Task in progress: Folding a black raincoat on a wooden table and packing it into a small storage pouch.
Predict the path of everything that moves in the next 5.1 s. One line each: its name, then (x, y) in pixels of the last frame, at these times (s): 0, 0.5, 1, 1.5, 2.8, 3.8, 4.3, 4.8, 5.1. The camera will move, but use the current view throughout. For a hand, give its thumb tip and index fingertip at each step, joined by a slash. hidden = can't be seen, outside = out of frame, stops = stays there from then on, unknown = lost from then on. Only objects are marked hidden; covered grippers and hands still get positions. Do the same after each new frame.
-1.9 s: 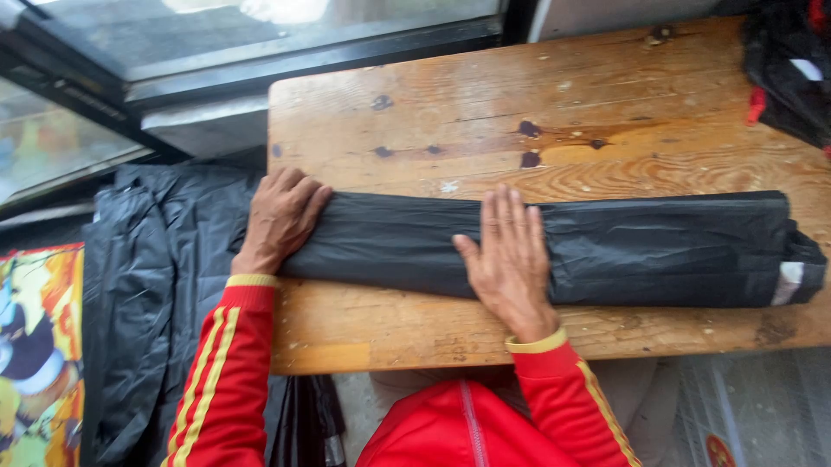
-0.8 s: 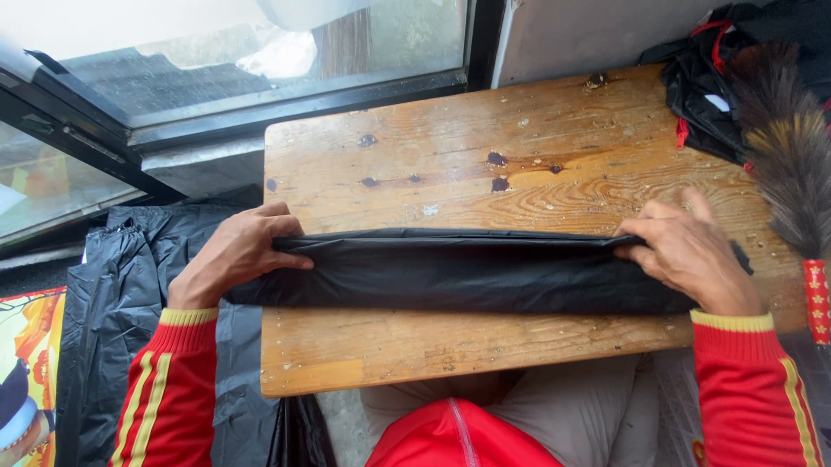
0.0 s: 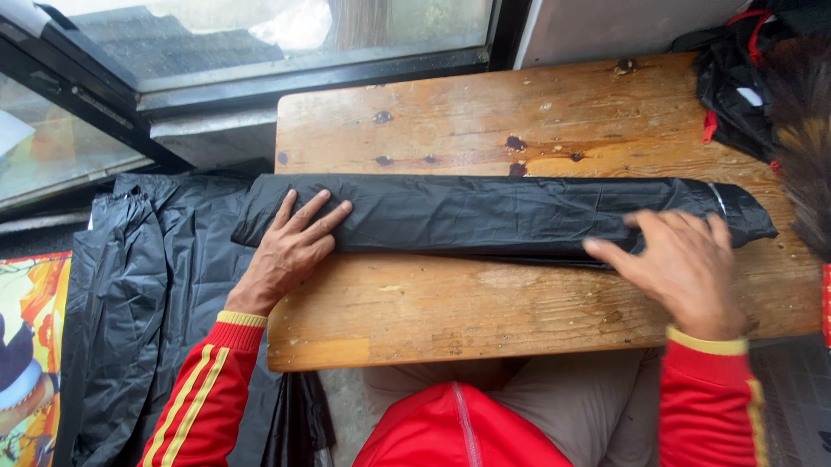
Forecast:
black raincoat: (500, 218) (512, 229) (503, 237) (511, 241) (511, 240) (503, 249) stops
left hand: (328, 239)/(317, 254) (338, 237)/(330, 252) (345, 267)/(331, 256) (493, 278)/(508, 238) (326, 183)/(297, 156) (440, 228)/(499, 191) (451, 234)/(472, 217) (492, 298)/(496, 242) (490, 298)/(494, 241)
right hand: (588, 246)/(627, 225) (497, 202)/(542, 178) (633, 215)/(673, 199) (632, 231)/(661, 221) (645, 249)/(702, 237) (661, 264)/(753, 251) (699, 276)/(741, 298) (707, 296)/(782, 267) (721, 298)/(797, 269)

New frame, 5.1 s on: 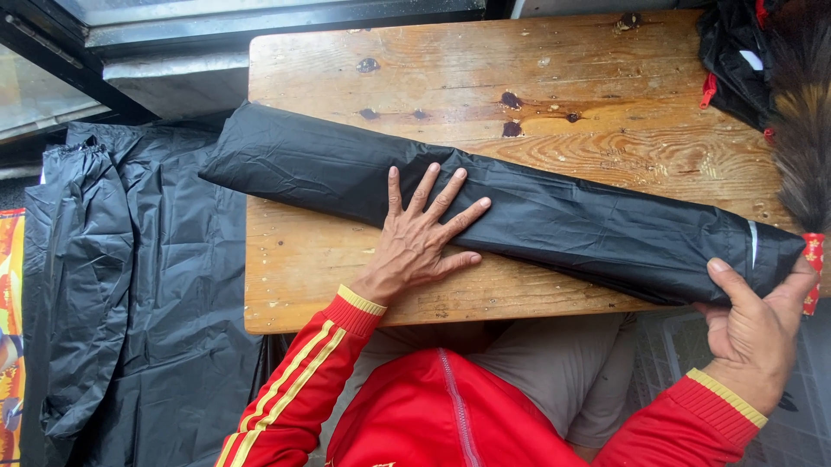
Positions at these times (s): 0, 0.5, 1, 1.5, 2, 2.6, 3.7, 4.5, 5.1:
black raincoat: (496, 208) (489, 205) (493, 208) (502, 203) (483, 163) (387, 150) (414, 151) (433, 183) (435, 188)
left hand: (483, 260)/(489, 200) (481, 258)/(486, 199) (481, 258)/(487, 198) (480, 258)/(472, 182) (505, 263)/(487, 188) (465, 281)/(470, 237) (406, 198)/(361, 157) (427, 230)/(392, 175) (361, 79)/(332, 27)
right hand: (714, 262)/(793, 233) (707, 276)/(757, 282) (688, 281)/(746, 266) (731, 272)/(758, 247) unknown

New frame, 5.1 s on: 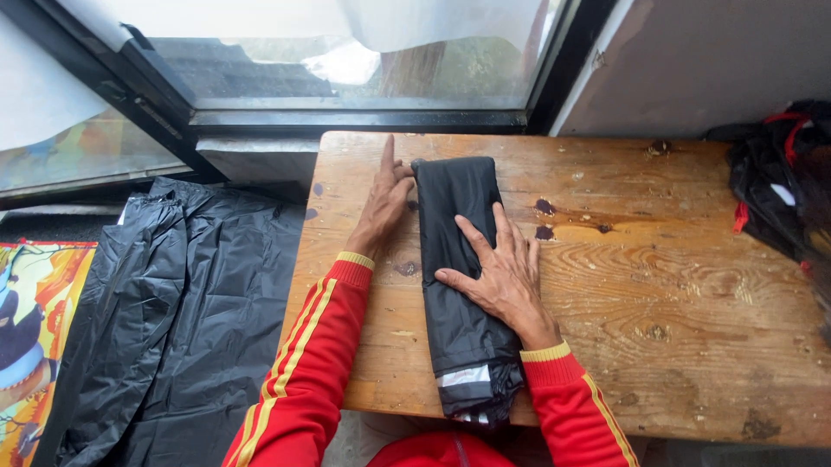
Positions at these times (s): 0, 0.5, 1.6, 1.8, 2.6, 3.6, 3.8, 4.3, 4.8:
black raincoat: (465, 288) (462, 280) (480, 295) (480, 296) (482, 324) (498, 307) (467, 299) (472, 336) (492, 338)
left hand: (409, 181)/(390, 137) (475, 279)/(479, 229) (465, 407)/(485, 355) (466, 407)/(484, 358) (467, 406)/(483, 365) (488, 380)/(488, 348) (479, 411)/(481, 366) outside (464, 372)/(436, 316)
right hand: (435, 273)/(459, 216) (448, 274)/(464, 222) (554, 338)/(540, 300) (548, 378)/(540, 333) (531, 362)/(516, 354) (541, 373)/(534, 342) (487, 457)/(493, 342) (453, 460)/(451, 394) (526, 385)/(543, 362)

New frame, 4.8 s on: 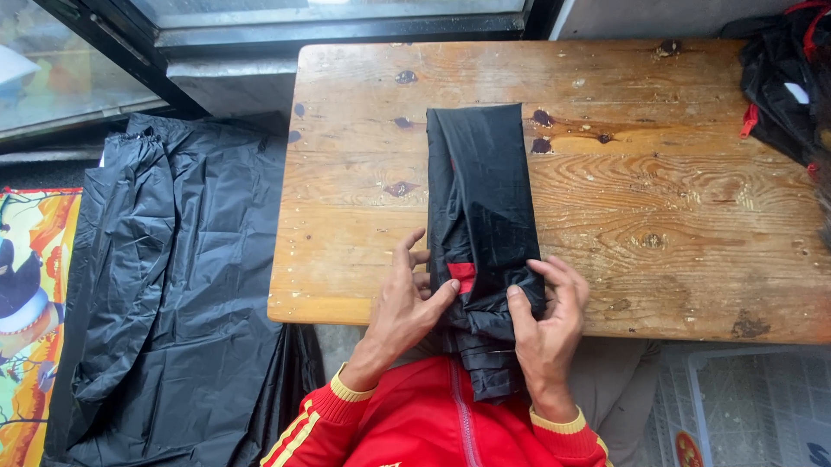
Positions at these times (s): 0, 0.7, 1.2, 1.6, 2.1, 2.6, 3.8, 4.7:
black raincoat: (483, 249) (487, 244) (486, 245) (477, 251) (470, 219) (467, 215) (462, 222) (474, 190)
left hand: (455, 284)/(426, 232) (439, 309)/(476, 256) (437, 354)/(478, 257) (455, 316)/(471, 274) (455, 272)/(447, 227) (452, 237)/(445, 257) (418, 276)/(447, 177) (473, 179)/(443, 155)
right hand: (516, 292)/(534, 269) (566, 309)/(550, 267) (539, 308)/(511, 295) (519, 302)/(493, 292) (478, 243)/(505, 249) (470, 240)/(472, 209) (473, 283)/(485, 225) (458, 219)/(503, 144)

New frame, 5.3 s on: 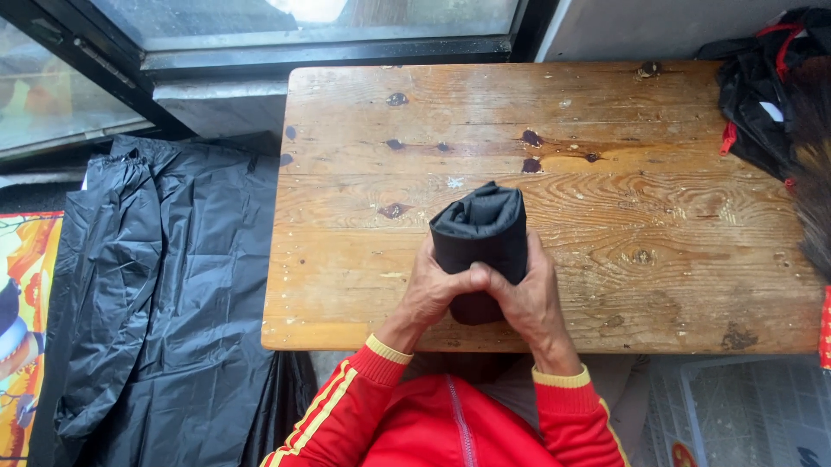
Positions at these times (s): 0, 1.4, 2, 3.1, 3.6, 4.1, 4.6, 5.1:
black raincoat: (479, 246) (566, 208) (660, 248) outside outside (663, 306) (552, 341) (513, 336)
black pouch with red zipper: hidden hidden hidden (830, 139) (607, 213) (478, 213) (460, 214) (478, 217)
left hand: (488, 267)/(470, 221) (576, 242)/(559, 177) (668, 262)/(651, 228) (797, 151)/(797, 143) (544, 180)/(554, 203) (503, 276)/(492, 242) (472, 258)/(476, 248) (476, 270)/(483, 255)
right hand: (470, 267)/(503, 234) (627, 184)/(606, 181) (671, 264)/(691, 216) outside outside (658, 312)/(693, 285) (551, 352)/(565, 308) (510, 348)/(522, 289)

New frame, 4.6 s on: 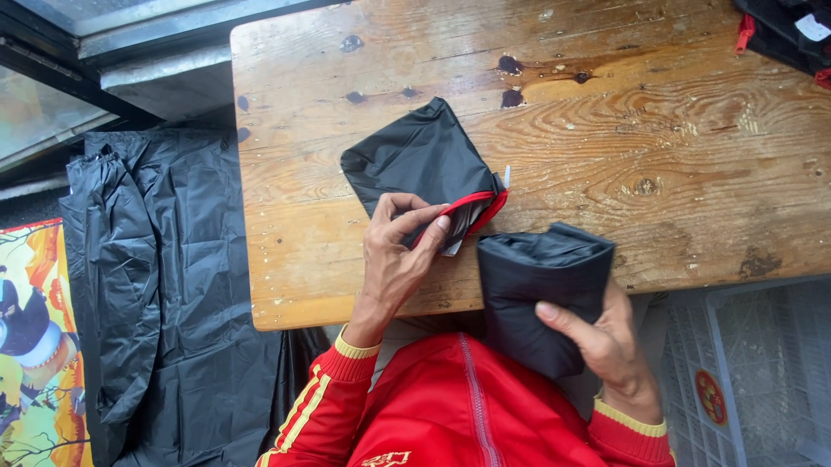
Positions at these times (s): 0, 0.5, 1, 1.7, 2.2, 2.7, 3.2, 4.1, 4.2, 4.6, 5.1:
black raincoat: (543, 296) (494, 298) (503, 282) (491, 275) (527, 271) (503, 265) (507, 257) (523, 282) (526, 286) (528, 290) (516, 244)
black pouch with red zipper: (423, 171) (437, 173) (433, 163) (459, 163) (451, 160) (437, 171) (443, 160) (530, 149) (538, 160) (522, 167) (455, 125)
left hand: (443, 218)/(447, 206) (442, 234)/(447, 216) (439, 225)/(442, 208) (443, 225)/(446, 215) (464, 249)/(461, 243) (476, 239)/(468, 235) (492, 265)/(499, 261) (504, 256)/(489, 161) (499, 263)/(500, 187) (491, 275)/(502, 201) (478, 202)/(461, 172)
right hand: (542, 308)/(556, 259) (491, 312)/(502, 246) (497, 293)/(520, 227) (490, 315)/(515, 233) (511, 289)/(553, 218) (490, 263)/(515, 204) (503, 260)/(523, 211) (517, 276)/(587, 200) (517, 282)/(578, 207) (513, 276)/(580, 195) (520, 279)/(563, 219)

